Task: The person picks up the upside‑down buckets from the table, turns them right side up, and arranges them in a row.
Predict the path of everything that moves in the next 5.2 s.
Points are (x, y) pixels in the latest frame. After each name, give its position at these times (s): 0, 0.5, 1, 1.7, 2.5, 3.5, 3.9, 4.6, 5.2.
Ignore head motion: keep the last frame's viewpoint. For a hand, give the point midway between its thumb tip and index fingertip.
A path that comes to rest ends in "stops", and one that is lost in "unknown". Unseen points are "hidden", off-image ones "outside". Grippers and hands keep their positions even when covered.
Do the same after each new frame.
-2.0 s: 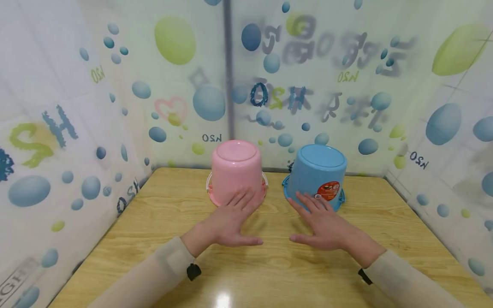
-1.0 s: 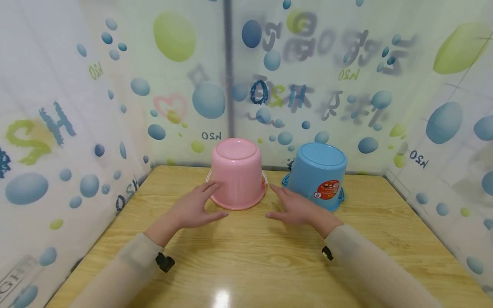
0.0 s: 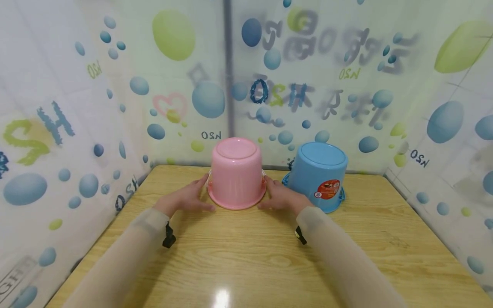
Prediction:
pink plastic bucket: (236, 173) (236, 173) (234, 172) (232, 169) (232, 164) stops
left hand: (208, 190) (210, 191) (207, 188) (203, 186) (202, 181) (204, 174) (203, 169) stops
right hand: (256, 189) (254, 189) (252, 187) (251, 185) (253, 183) (257, 173) (259, 169) stops

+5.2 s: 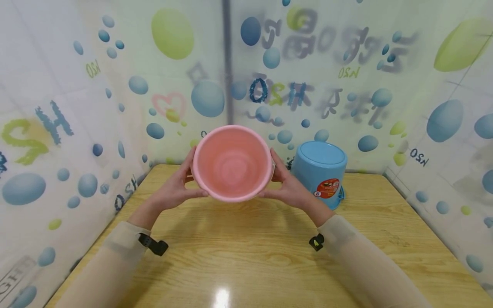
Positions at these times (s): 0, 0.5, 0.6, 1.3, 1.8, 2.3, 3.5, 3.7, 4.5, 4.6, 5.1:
pink plastic bucket: (233, 163) (231, 163) (232, 165) (234, 171) (235, 176) (234, 175) (232, 168) (231, 167) stops
left hand: (199, 169) (199, 164) (201, 163) (202, 161) (203, 162) (202, 162) (202, 154) stops
right hand: (260, 169) (260, 164) (261, 163) (263, 160) (264, 161) (261, 159) (257, 151) (257, 151) stops

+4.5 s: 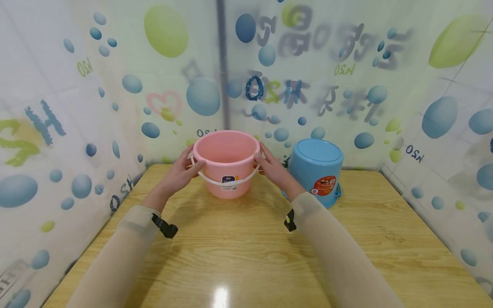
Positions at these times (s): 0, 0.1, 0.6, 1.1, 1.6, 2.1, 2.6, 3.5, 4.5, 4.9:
left hand: (197, 151) (197, 151) (197, 150) (190, 151) (190, 150) (231, 170) (267, 191) (287, 187) (286, 184) (286, 183)
right hand: (253, 147) (253, 146) (253, 146) (256, 151) (264, 166) (282, 184) (302, 199) (333, 197) (330, 193) (331, 189)

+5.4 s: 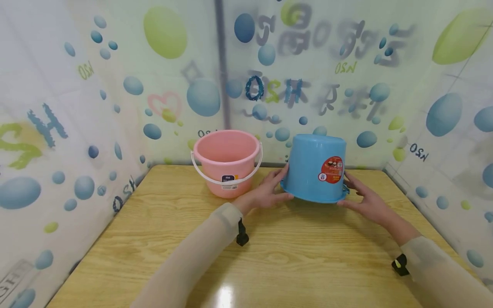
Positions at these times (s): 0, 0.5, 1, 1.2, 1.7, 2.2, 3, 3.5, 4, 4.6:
blue plastic bucket: (316, 169) (316, 161) (314, 166) (316, 170) (316, 168) (315, 167) (316, 173) (315, 181) (313, 180) (312, 174)
left hand: (286, 178) (286, 170) (284, 165) (284, 163) (281, 160) (279, 166) (280, 164) (280, 161) (280, 161) (282, 157)
right hand: (337, 185) (341, 178) (341, 177) (343, 175) (346, 172) (345, 173) (347, 173) (348, 169) (347, 168) (344, 161)

